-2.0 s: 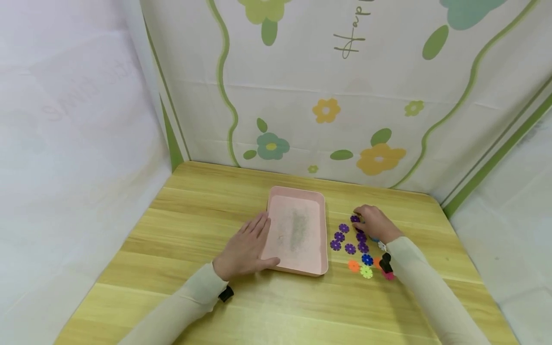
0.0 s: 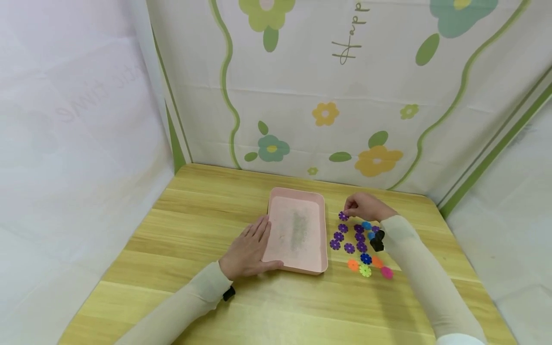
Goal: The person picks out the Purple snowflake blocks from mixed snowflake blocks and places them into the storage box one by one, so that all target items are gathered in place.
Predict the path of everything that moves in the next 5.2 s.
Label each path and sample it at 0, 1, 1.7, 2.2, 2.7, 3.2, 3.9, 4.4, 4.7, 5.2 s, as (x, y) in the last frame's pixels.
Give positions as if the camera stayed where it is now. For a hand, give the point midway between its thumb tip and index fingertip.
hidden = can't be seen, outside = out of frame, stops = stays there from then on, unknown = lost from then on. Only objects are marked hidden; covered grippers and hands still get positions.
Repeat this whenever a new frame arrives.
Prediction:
purple snowflake block: (343, 216) (287, 201) (278, 202) stops
purple snowflake block: (392, 233) (392, 233) (392, 233) (392, 233) (392, 233) (392, 233) (393, 232) (394, 224) (388, 215) (350, 203)
right hand: (347, 215) (291, 201) (282, 203) (290, 200) (336, 203) (388, 224) (395, 232) (392, 229) (386, 220) (350, 203)

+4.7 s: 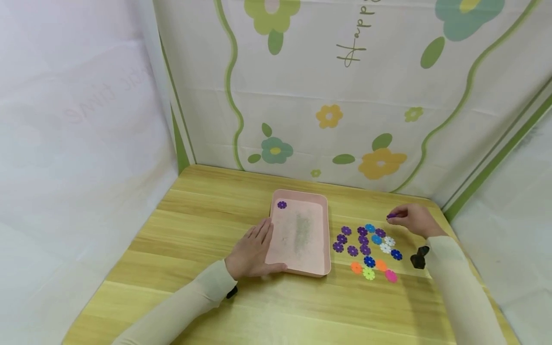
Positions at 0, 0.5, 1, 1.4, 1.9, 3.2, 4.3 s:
purple snowflake block: (392, 217) (354, 204) (302, 204) (285, 210) (280, 215) stops
right hand: (390, 221) (354, 205) (302, 204) (285, 208) (280, 213) (340, 213) (345, 233)

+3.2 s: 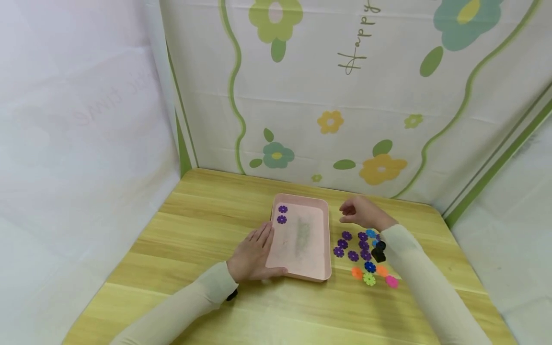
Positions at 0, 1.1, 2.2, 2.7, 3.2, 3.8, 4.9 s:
purple snowflake block: (347, 236) (346, 236) (340, 224) (307, 224) (285, 226) (280, 232) (281, 232)
right hand: (341, 217) (346, 237) (344, 223) (311, 222) (287, 224) (283, 230) (339, 242)

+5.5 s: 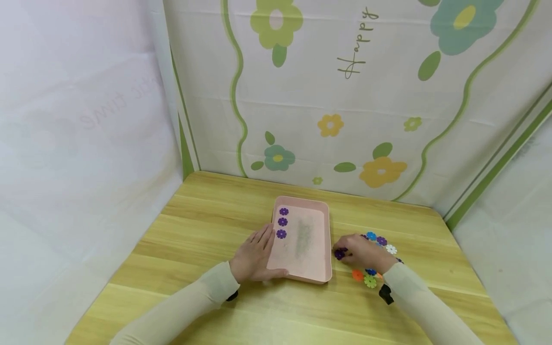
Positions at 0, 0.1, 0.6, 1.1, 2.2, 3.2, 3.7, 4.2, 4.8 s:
purple snowflake block: (340, 254) (340, 254) (344, 254) (330, 244) (281, 247) stops
right hand: (337, 258) (338, 259) (346, 252) (336, 243) (285, 244) (327, 235) (347, 242) (345, 248) (344, 249)

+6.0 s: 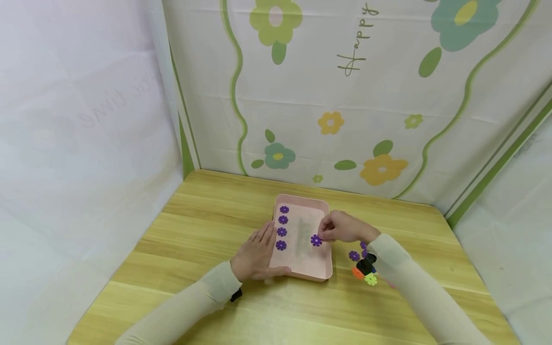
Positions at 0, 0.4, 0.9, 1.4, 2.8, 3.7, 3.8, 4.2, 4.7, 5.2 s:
purple snowflake block: (317, 241) (292, 250) (280, 258) stops
purple snowflake block: (354, 256) hidden hidden hidden (353, 256) (352, 251) (350, 246) (342, 225) (316, 211) (311, 212)
right hand: (322, 239) (296, 248) (284, 256) (285, 256) (352, 255) (354, 250) (354, 245) (346, 224) (318, 210) (313, 211)

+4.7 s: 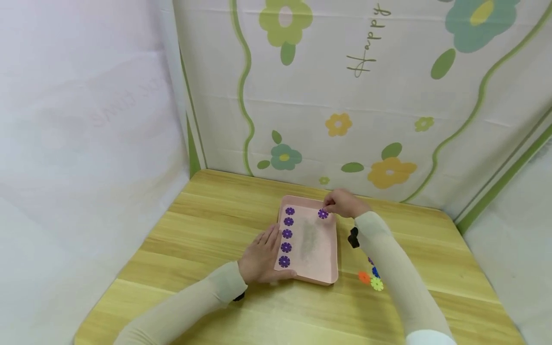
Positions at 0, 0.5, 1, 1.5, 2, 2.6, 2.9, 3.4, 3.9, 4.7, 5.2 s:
purple snowflake block: (374, 259) (374, 259) (374, 259) (374, 259) (374, 259) (374, 258) (375, 258) (374, 258) (364, 239) (330, 221) (321, 224)
right hand: (325, 213) (319, 213) (321, 212) (346, 214) (373, 241) (375, 264) (374, 262) (377, 257) (367, 238) (332, 220) (323, 221)

